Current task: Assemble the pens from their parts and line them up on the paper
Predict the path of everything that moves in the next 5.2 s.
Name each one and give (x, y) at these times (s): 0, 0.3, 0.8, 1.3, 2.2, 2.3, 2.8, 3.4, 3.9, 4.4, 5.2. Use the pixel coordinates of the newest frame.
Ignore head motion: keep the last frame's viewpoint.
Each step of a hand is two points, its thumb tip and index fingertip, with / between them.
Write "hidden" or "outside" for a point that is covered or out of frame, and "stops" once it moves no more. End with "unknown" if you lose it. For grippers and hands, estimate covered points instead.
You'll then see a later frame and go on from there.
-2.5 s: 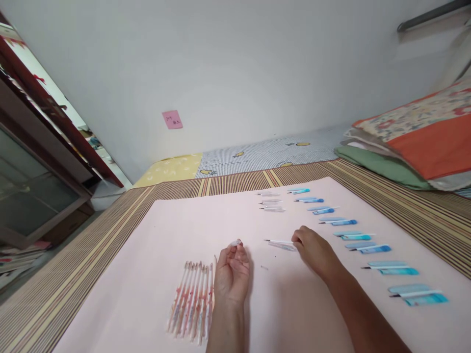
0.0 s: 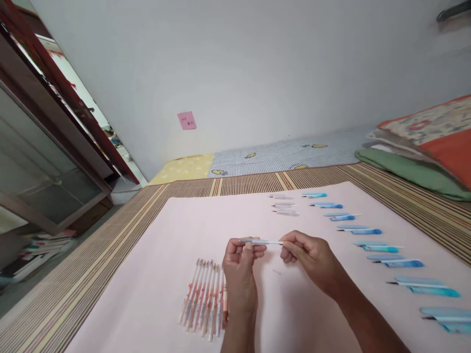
translucent pen grip section: (250, 240) (244, 240) (245, 241) (255, 254) (244, 239) (245, 239) (243, 236) (242, 235) (245, 237) (252, 239) (250, 242)
white pen refill: (271, 242) (269, 241) (280, 239) (290, 238) (283, 237) (280, 238) (274, 235) (275, 235) (275, 237) (268, 242) (262, 245)
left hand: (250, 240)/(248, 244) (244, 237)/(240, 242) (240, 239)/(237, 243) (256, 250)/(255, 252) (244, 239)/(240, 240) (244, 239)/(240, 239) (240, 236)/(237, 239) (238, 236)/(235, 240) (242, 236)/(237, 240) (252, 239)/(249, 243) (247, 238)/(249, 240)
right hand: (283, 242)/(282, 251) (284, 243)/(283, 245) (294, 241)/(293, 244) (304, 241)/(303, 245) (298, 236)/(295, 241) (296, 236)/(293, 240) (291, 234)/(289, 241) (293, 234)/(291, 239) (289, 238)/(287, 238) (278, 241)/(276, 248) (271, 246)/(273, 255)

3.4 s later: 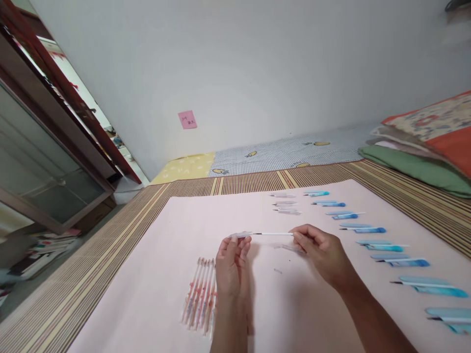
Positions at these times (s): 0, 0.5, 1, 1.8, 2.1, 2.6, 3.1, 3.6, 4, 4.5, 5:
translucent pen grip section: (242, 234) (245, 236) (252, 238) (250, 241) (248, 241) (239, 244) (233, 244) (237, 245) (237, 245) (242, 245) (243, 244)
white pen refill: (275, 233) (275, 236) (269, 241) (262, 244) (262, 244) (254, 246) (244, 241) (249, 242) (252, 242) (255, 245) (255, 245)
translucent pen barrel: (291, 248) hidden hidden hidden hidden hidden (293, 248) (291, 238) (292, 244) (279, 246) (278, 249)
left hand: (238, 235)/(235, 239) (242, 235)/(238, 239) (252, 238)/(249, 242) (247, 237)/(249, 238) (247, 237)/(247, 233) (238, 236)/(249, 237) (229, 242)/(236, 236) (233, 242)/(240, 238) (233, 241)/(241, 238) (235, 240)/(246, 237) (236, 236)/(248, 235)
right hand: (294, 233)/(292, 238) (290, 236)/(288, 237) (279, 239)/(277, 247) (272, 245)/(273, 254) (272, 244)/(275, 255) (270, 247)/(271, 257) (304, 243)/(300, 245) (294, 240)/(289, 241) (285, 244)/(278, 246) (278, 245)/(270, 248) (270, 246)/(270, 253)

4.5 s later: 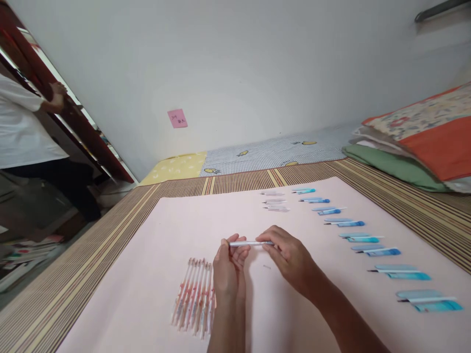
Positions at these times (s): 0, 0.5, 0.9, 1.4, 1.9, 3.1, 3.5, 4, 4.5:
translucent pen grip section: (232, 244) (233, 243) (239, 243) (239, 243) (234, 244) (234, 238) (233, 240) (235, 239) (239, 234)
translucent pen barrel: (266, 243) (266, 246) (267, 248) (258, 249) (265, 249) (251, 249) (250, 252) (258, 266) (259, 265)
left hand: (226, 239)/(236, 236) (226, 235)/(238, 234) (234, 235)/(243, 236) (235, 236)/(244, 232) (231, 235)/(237, 235) (241, 241)/(243, 241) (237, 238)/(235, 245) (238, 242)/(237, 237) (231, 240)/(234, 230)
right hand: (266, 243)/(258, 245) (259, 243)/(259, 250) (261, 247)/(259, 250) (262, 244)/(265, 258) (261, 249)/(259, 245) (254, 248)/(256, 265) (253, 248)/(252, 266) (250, 249)/(248, 270) (253, 246)/(249, 264)

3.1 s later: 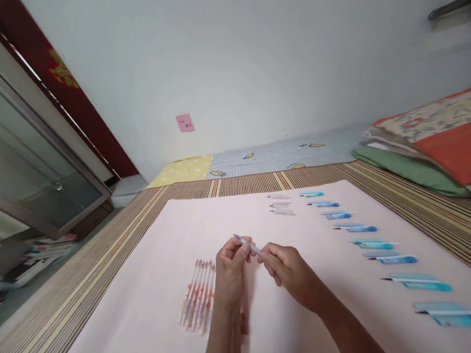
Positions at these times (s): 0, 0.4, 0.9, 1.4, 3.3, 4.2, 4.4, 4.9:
translucent pen grip section: (241, 240) (241, 242) (242, 241) (246, 236) (241, 270) stops
translucent pen barrel: (258, 252) (257, 254) (265, 269) (266, 268) (246, 295) stops
left hand: (248, 243)/(250, 244) (244, 241)/(242, 247) (245, 244)/(244, 239) (239, 243)/(241, 233) (209, 243)/(208, 237) (212, 242)/(210, 236) stops
right hand: (261, 251)/(263, 268) (260, 251)/(259, 269) (257, 252)/(255, 273) (260, 248)/(256, 267) (268, 199)/(268, 194) (271, 204)/(271, 198) (274, 201)/(274, 196) unknown

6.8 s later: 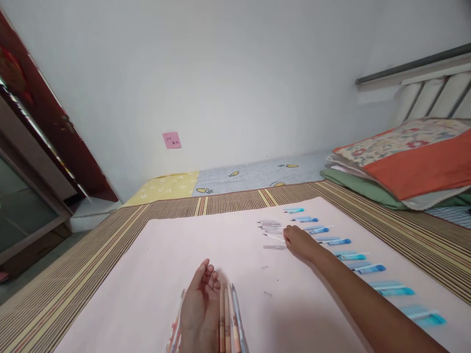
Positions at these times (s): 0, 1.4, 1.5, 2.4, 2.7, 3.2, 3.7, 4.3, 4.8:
white pen refill: (277, 238) (351, 241) (350, 240) (308, 246) (307, 245) (298, 242) (283, 257) (269, 272) (280, 265)
translucent pen grip section: hidden (268, 227) (269, 227) (264, 256) (262, 253) (259, 253) (234, 253) (243, 258) (241, 260)
left hand: (208, 266)/(207, 261) (273, 228)/(269, 225) (274, 228)/(268, 225) (260, 262)/(254, 257) (263, 259)/(254, 255) (256, 260)/(249, 255) (230, 258)/(229, 257) (240, 257)/(234, 252) (232, 256)/(228, 256)
right hand: (285, 240)/(288, 243) (361, 235)/(358, 243) (359, 233)/(357, 242) (319, 238)/(312, 238) (317, 237)/(312, 236) (311, 239)/(307, 233) (290, 250)/(284, 252) (271, 270)/(270, 279) (273, 265)/(274, 272)

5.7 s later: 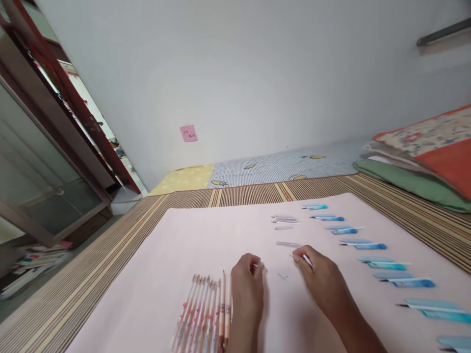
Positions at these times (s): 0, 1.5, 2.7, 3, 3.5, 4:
white pen refill: (308, 260) (314, 255) (300, 252) (292, 252) (293, 254) (302, 252)
translucent pen grip section: (261, 266) (266, 256) (265, 253) (262, 255) (263, 256) (258, 259)
left hand: (262, 266)/(265, 266) (259, 260)/(262, 257) (259, 252)/(256, 253) (261, 255)/(256, 250) (260, 253)/(259, 257) (257, 255)/(253, 252)
right hand: (296, 254)/(296, 261) (301, 245)/(291, 247) (313, 242)/(300, 251) (307, 242)/(293, 250) (304, 247)/(293, 250) (307, 240)/(301, 247)

